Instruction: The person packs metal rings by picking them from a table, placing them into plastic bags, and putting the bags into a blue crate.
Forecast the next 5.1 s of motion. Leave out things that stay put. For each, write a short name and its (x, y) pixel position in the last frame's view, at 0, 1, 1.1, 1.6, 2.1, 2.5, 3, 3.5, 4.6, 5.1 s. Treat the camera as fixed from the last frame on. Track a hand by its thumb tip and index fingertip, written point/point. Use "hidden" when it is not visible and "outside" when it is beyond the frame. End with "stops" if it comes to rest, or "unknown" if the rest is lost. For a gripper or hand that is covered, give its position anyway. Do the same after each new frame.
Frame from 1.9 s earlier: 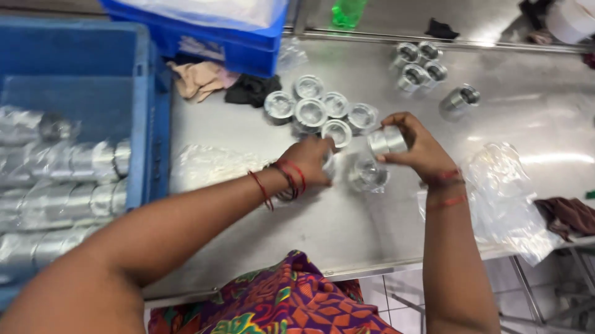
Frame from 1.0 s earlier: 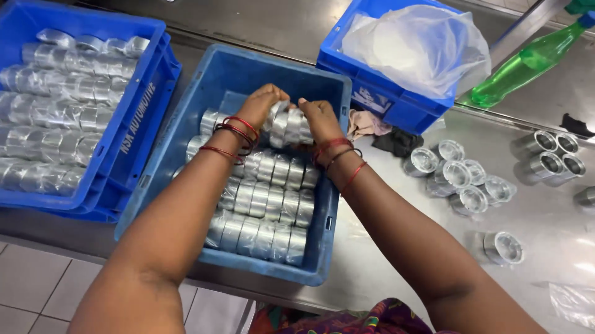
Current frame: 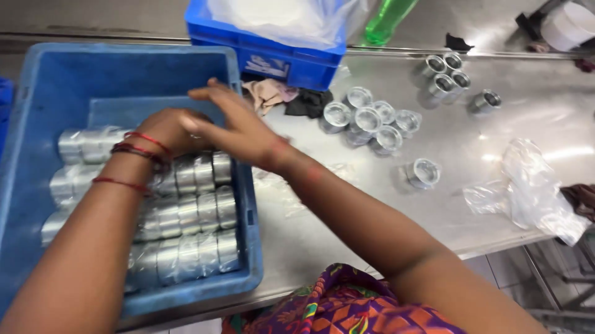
bagged metal ring: (423, 173) (193, 125) (186, 132) hidden hidden hidden hidden hidden hidden hidden
bagged metal ring: (406, 122) (406, 122) (406, 122) (400, 127) (392, 123) (383, 118) (368, 110) (141, 92) hidden hidden
bagged metal ring stack: (365, 122) (365, 122) (365, 122) (365, 122) (362, 141) (359, 154) (312, 108) (109, 93) hidden (67, 101)
bagged metal ring: (387, 140) (387, 140) (387, 140) (387, 140) (367, 136) (382, 151) (352, 108) (125, 92) hidden hidden
bagged metal ring: (383, 112) (383, 112) (383, 112) (383, 112) (383, 112) (383, 112) (383, 112) (383, 112) (374, 109) (358, 94)
left hand: (209, 145)/(202, 129) (203, 155)/(200, 116) (198, 155)/(194, 121) (274, 99)/(279, 81) (362, 145)/(355, 121) (360, 167)/(361, 147) (330, 119)/(311, 91) (103, 72)/(112, 72) (122, 114)/(107, 84) (324, 116)/(329, 104)
right hand: (190, 128)/(194, 95) (215, 130)/(189, 104) (211, 145)/(196, 118) (408, 144)/(397, 114) (361, 147)/(368, 120) (371, 156)/(379, 133) (344, 126)/(350, 85) (145, 59)/(143, 67) (359, 110)/(374, 83) (353, 113)/(354, 86)

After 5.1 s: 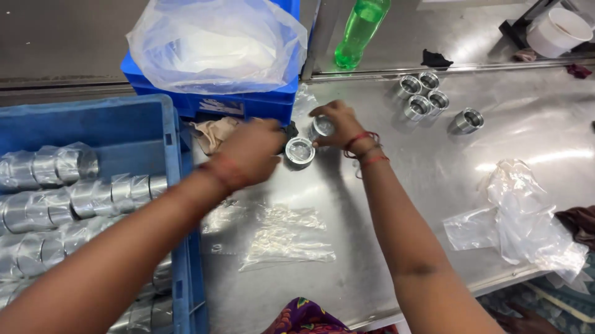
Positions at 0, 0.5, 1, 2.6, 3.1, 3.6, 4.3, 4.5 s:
bagged metal ring: (299, 152) (221, 153) (94, 154) hidden hidden hidden hidden hidden
bagged metal ring: (321, 129) (329, 169) (93, 131) hidden hidden hidden hidden hidden
bagged metal ring: (324, 122) (345, 164) (120, 122) hidden hidden hidden hidden hidden
metal ring: (468, 121) (468, 121) (468, 121) (468, 121) (468, 121) (458, 129) (325, 182) (321, 215)
metal ring: (408, 87) (408, 87) (408, 87) (404, 89) (390, 121) (359, 215) stops
metal ring: (417, 108) (417, 108) (417, 108) (411, 110) (398, 140) (374, 246) stops
metal ring: (428, 81) (428, 81) (428, 81) (420, 83) (396, 135) (371, 190) stops
left hand: (272, 158)/(277, 145) (307, 182)/(290, 165) (116, 175)/(100, 110) unknown
right hand: (318, 144)/(315, 116) (326, 184)/(326, 160) (93, 152)/(91, 113) (394, 83)/(418, 74) (376, 114)/(391, 106) (436, 126)/(454, 114) (327, 190)/(324, 168) (327, 226)/(318, 197)

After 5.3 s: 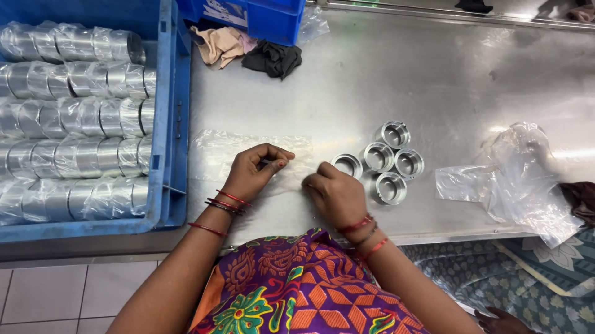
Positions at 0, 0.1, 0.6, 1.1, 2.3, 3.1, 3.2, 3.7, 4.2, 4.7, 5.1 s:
metal ring: (347, 168) (345, 161) (322, 183) (290, 167) (316, 137) (308, 145) (320, 137) (312, 109) stops
small clear plastic bag: (293, 176) (297, 176) (290, 182) (278, 171) (323, 143) (305, 156) (317, 140) (312, 110) stops
left hand: (286, 165)/(287, 163) (286, 164)/(287, 164) (292, 177)/(294, 171) (284, 161)/(284, 158) (318, 105)/(317, 108) (291, 162)/(293, 153) (277, 152)/(281, 141) (253, 122)/(251, 123) (303, 168)/(302, 162) (307, 173)/(306, 161) (298, 166)/(297, 161)
right hand: (306, 187)/(306, 183) (317, 189)/(317, 175) (325, 195)/(324, 160) (298, 188)/(305, 166) (302, 173)/(325, 118) (302, 145)/(305, 141) (308, 142)/(317, 134) (334, 140)/(322, 117) (318, 161)/(323, 153) (310, 164)/(309, 170) (309, 164)/(311, 173)

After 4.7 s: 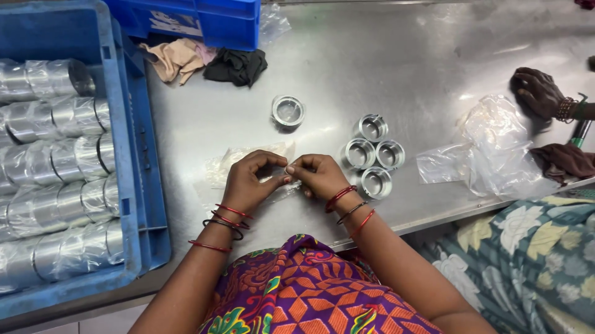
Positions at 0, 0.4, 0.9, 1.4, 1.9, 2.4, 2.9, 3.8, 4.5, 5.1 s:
metal ring: (288, 111) (288, 111) (288, 111) (288, 111) (288, 111) (288, 111) (288, 111) (271, 109) (150, 43) (34, 85)
metal ring: (360, 153) (360, 153) (351, 152) (303, 172) (276, 172) (276, 159) (252, 157) (254, 125) (121, 32) outside
small clear plastic bag: (288, 113) (288, 113) (288, 113) (288, 113) (288, 113) (288, 113) (288, 113) (270, 110) (143, 48) (31, 86)
small clear plastic bag: (287, 181) (281, 182) (280, 181) (277, 183) (277, 180) (281, 155) (265, 154) (261, 126) (144, 37) (31, 86)
left hand: (288, 180)/(286, 167) (279, 174)/(276, 169) (281, 170)/(279, 166) (278, 171)/(278, 167) (270, 172)/(269, 165) (260, 128)/(261, 129) (251, 175)/(244, 170) (73, 223)/(41, 164) (84, 84)/(87, 69) (45, 18)/(79, 56)
right hand: (291, 170)/(290, 175) (289, 169)/(294, 178) (350, 172)/(352, 138) (310, 182)/(309, 156) (283, 179)/(281, 162) (271, 191)/(278, 128) (265, 156)/(263, 142) (277, 126)/(269, 98) (156, 75)/(113, 25) (46, 108)/outside

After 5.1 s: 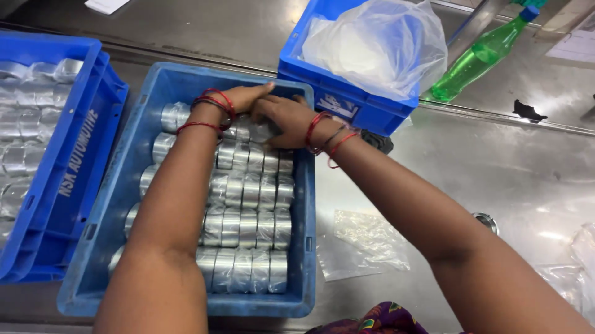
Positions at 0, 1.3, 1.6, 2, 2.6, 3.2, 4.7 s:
metal ring: (490, 267) (490, 267) (486, 260) (483, 242) (483, 242) (489, 241) (473, 230)
small clear plastic bag: hidden hidden (442, 247) (431, 246) (445, 253) (461, 262) (492, 235)
left hand: (272, 88)/(269, 113) (350, 182)/(366, 159) (405, 234)/(410, 233) (409, 245)/(404, 236) (423, 248)/(424, 244) (440, 255)/(439, 249) (485, 229)/(483, 227)
right hand: (269, 148)/(255, 121) (556, 263)/(577, 251) (479, 278)/(501, 259) (450, 269)/(444, 261) (424, 244)/(428, 234) (472, 261)/(487, 227) (431, 232)/(429, 224)

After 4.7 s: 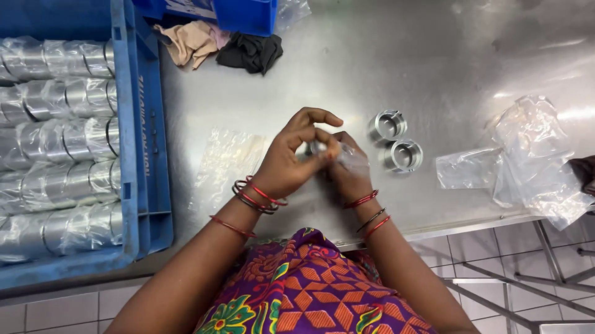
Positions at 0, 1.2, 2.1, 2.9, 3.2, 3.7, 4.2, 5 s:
metal ring: (333, 153) (294, 101) stops
metal ring: (389, 125) (378, 131) (360, 140) (363, 142) (346, 157) (291, 176) (292, 165) (247, 178)
small clear plastic bag: (344, 158) (294, 103) stops
small clear plastic bag: (226, 167) (287, 183) (291, 185) (298, 187) (301, 187) (277, 189) (247, 190) (213, 194)
left hand: (333, 151)/(332, 149) (286, 170)/(286, 168) (296, 182)/(290, 169) (296, 174)/(295, 169) (298, 177)/(298, 171) (280, 178)/(277, 176) (249, 181)/(249, 176) (226, 182)/(223, 180)
right hand: (324, 157)/(324, 148) (366, 147)/(379, 113) (300, 171)/(301, 161) (348, 157)/(364, 131) (341, 177)/(339, 143) (305, 189)/(302, 166) (308, 178)/(308, 160) (258, 191)/(249, 161)

